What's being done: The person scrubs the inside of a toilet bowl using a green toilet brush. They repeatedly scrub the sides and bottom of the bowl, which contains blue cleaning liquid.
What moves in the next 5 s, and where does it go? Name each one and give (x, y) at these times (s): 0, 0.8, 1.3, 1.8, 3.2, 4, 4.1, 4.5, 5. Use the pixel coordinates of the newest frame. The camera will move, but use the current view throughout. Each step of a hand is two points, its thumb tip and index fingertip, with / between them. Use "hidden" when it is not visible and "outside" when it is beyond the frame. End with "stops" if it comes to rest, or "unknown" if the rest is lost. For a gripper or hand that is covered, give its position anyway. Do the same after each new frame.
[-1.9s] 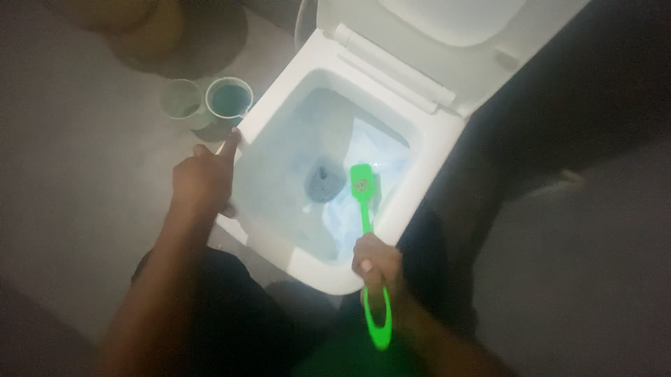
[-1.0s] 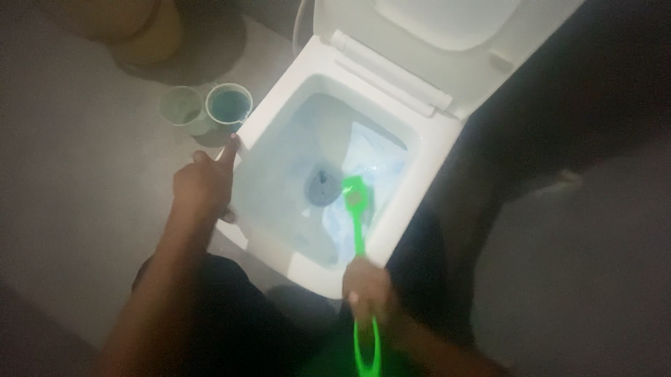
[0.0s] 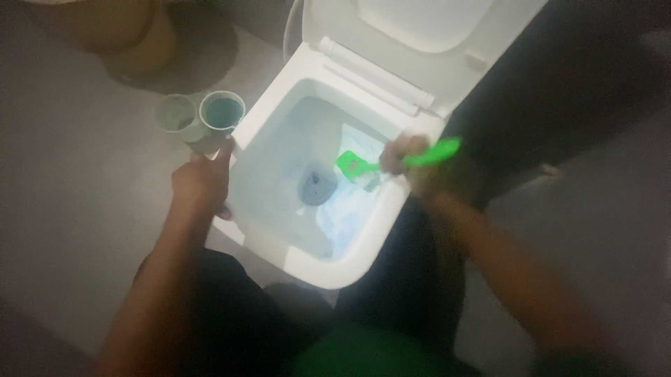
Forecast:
green toilet brush: (382, 165) (392, 150) (391, 157) (417, 152) (408, 157) (399, 157) (391, 163) (396, 160) (393, 172)
left hand: (217, 176)/(226, 142) (222, 167)/(233, 137) (224, 205)/(233, 135) (223, 211)/(231, 135) (219, 172)/(229, 137) (218, 172)/(226, 138) (218, 180)/(224, 140) (216, 172)/(224, 141) (219, 167)/(225, 139)
right hand: (423, 134)/(406, 165) (458, 70)/(424, 114) (412, 115)/(417, 104) (454, 99)/(446, 113) (457, 84)/(454, 106) (441, 83)/(441, 103) (434, 89)/(435, 109) (445, 91)/(444, 114) (444, 101)/(442, 123)

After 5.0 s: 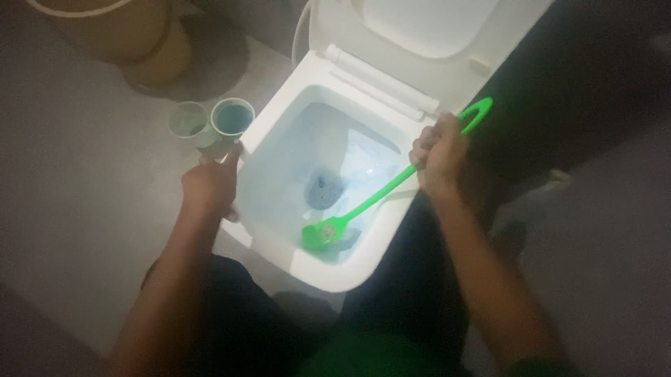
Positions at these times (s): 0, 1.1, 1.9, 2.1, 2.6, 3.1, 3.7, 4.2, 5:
green toilet brush: (397, 180) (313, 231) (278, 171) (272, 175) (283, 163) (250, 180) (238, 168) stops
left hand: (227, 171)/(233, 144) (311, 201)/(311, 232) (276, 183)/(270, 186) (268, 191)/(262, 192) (277, 181)/(273, 182) (242, 189)/(235, 189) (231, 175)/(214, 187) (233, 173)/(217, 177) (231, 177)/(223, 185)
right hand: (449, 112)/(446, 134) (253, 259)/(261, 242) (368, 150)/(366, 142) (369, 147)/(368, 139) (372, 142)/(370, 133) (376, 139)/(374, 131) (441, 132)/(427, 149) (390, 187)/(413, 159) (392, 192)/(414, 166)

